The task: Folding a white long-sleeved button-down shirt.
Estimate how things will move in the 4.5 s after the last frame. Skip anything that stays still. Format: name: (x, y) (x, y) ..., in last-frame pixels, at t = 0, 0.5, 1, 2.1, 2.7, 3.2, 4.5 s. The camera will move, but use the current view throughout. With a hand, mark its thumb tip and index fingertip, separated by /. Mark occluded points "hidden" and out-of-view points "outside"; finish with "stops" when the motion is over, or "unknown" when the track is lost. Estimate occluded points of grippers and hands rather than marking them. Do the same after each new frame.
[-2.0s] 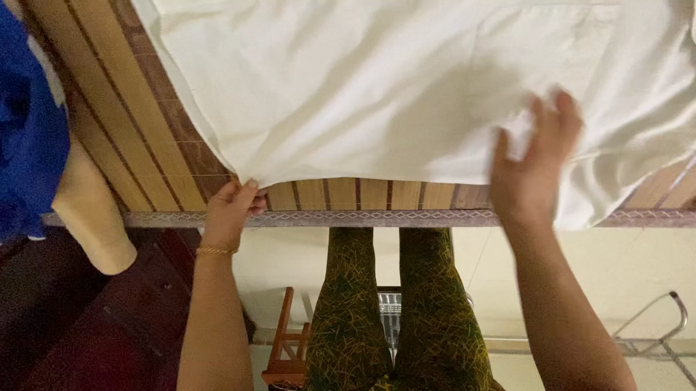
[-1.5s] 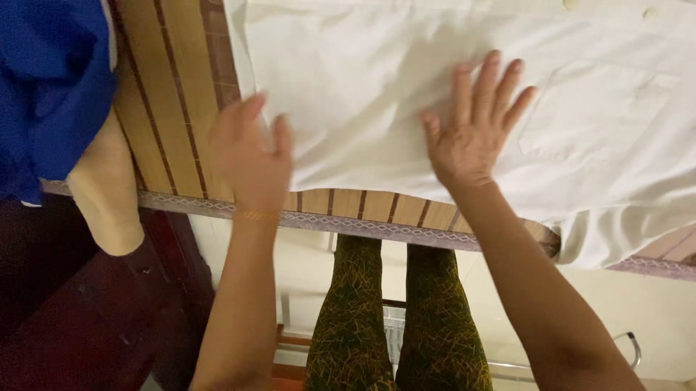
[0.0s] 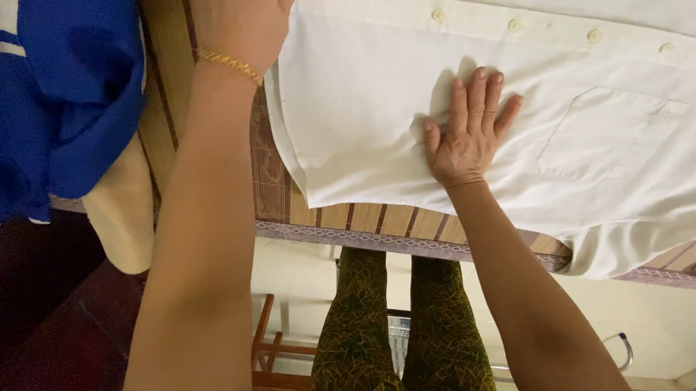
white long-sleeved button-down shirt: hidden (500, 81) (496, 75) (496, 75) (496, 75) (496, 75) (526, 65)
right hand: (428, 117)/(458, 77) (430, 113)/(460, 70) (421, 111)/(452, 70) (534, 98)/(580, 62) (608, 157)/(658, 129) outside outside

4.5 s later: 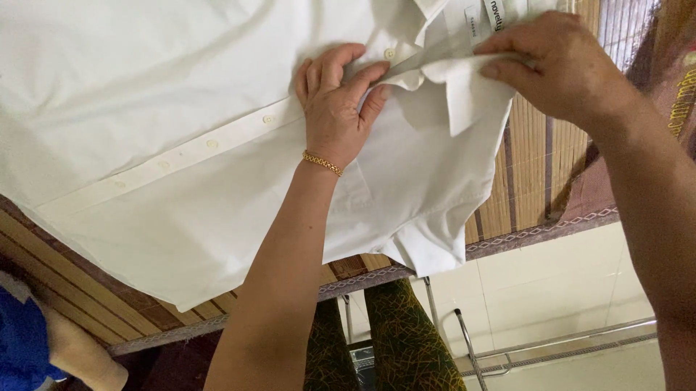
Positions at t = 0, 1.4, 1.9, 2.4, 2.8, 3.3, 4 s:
white long-sleeved button-down shirt: (266, 125) (254, 130) (252, 123) stops
left hand: (392, 91)/(386, 71) (369, 72)/(363, 63) (369, 41)/(381, 43) (370, 45)/(382, 49) (371, 51)/(374, 58) (383, 67)/(384, 55) (377, 54)/(381, 55)
right hand: (481, 74)/(482, 61) (401, 61)/(397, 59) (398, 64)/(394, 56) (395, 60)/(394, 60) (400, 62)/(395, 42) (401, 62)/(400, 48) (396, 63)/(402, 52)

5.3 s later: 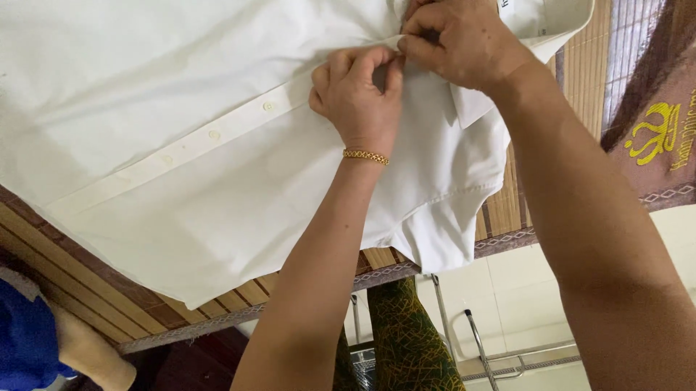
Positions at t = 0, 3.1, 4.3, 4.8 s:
left hand: (398, 58)/(392, 59) (433, 61)/(416, 14) (428, 66)/(402, 0) (439, 79)/(411, 8)

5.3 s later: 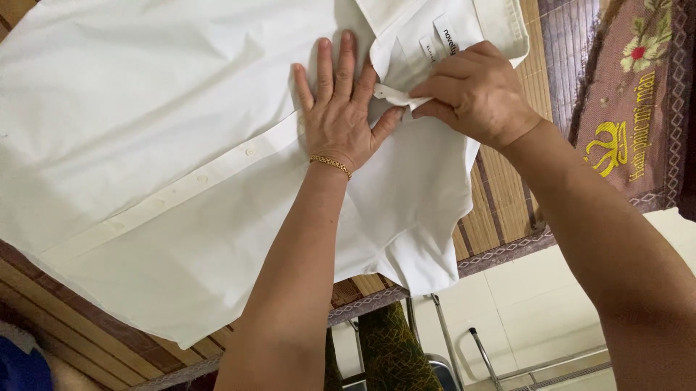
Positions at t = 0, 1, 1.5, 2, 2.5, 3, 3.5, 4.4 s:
white long-sleeved button-down shirt: (248, 152) (246, 152) (248, 149) (248, 151) (247, 152) (256, 160) (263, 166) (263, 166)
left hand: (402, 107)/(375, 59) (381, 93)/(373, 53) (381, 90)/(373, 56) (384, 100)/(381, 70) (379, 98)/(385, 50) (380, 98)/(385, 51) (382, 97)/(380, 55) (98, 242)/(52, 234)
right hand: (420, 109)/(419, 93) (463, 103)/(464, 88) (488, 89)/(494, 75) (400, 38)/(392, 16) (419, 26)/(408, 22) unknown

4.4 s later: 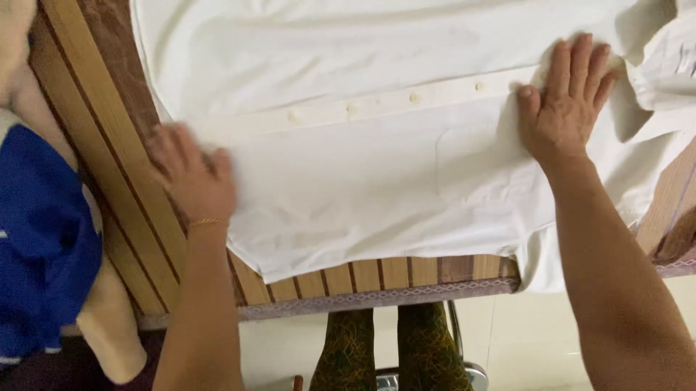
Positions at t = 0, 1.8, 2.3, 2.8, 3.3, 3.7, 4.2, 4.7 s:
white long-sleeved button-down shirt: (413, 119) (413, 119) (413, 119) (413, 119) (413, 119) (427, 137) (416, 133) (421, 146)
left hand: (225, 145)/(180, 119) (176, 11)/outside (329, 184)/(303, 143) (332, 209)/(310, 178) (457, 221)/(446, 185) (579, 226)/(607, 187) (576, 226)/(597, 185) (556, 223)/(571, 186)
right hand: (525, 88)/(564, 47) (541, 0)/(548, 6) (447, 161)/(475, 129) (450, 184)/(475, 148) (658, 223)/(667, 211) (632, 204)/(608, 209) (620, 201)/(608, 206) (628, 210)/(626, 218)

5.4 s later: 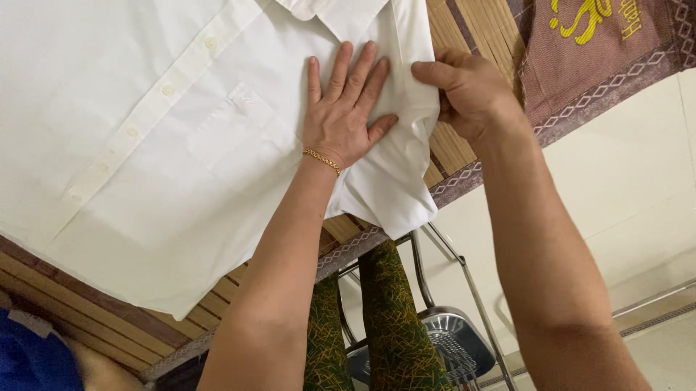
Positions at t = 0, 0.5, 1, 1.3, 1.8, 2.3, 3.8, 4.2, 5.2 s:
white long-sleeved button-down shirt: (207, 119) (209, 118) (206, 139) (206, 139) (206, 139) (206, 139) (216, 135) (206, 142) (201, 168)
left hand: (398, 118)/(381, 60) (399, 118)/(387, 59) (367, 133)/(354, 81) (268, 210)/(240, 180) (137, 259)/(88, 261) (120, 287)/(93, 300) (408, 292)/(399, 243) (350, 330)/(363, 312) (241, 302)/(275, 302)
right hand: (417, 60)/(418, 61) (437, 63)/(450, 51) (377, 54)/outside (383, 54)/(402, 0) (377, 81)/(408, 21) (320, 105)/(360, 59) (393, 237)/(395, 229) (429, 173)/(437, 153) (438, 127)/(436, 118)

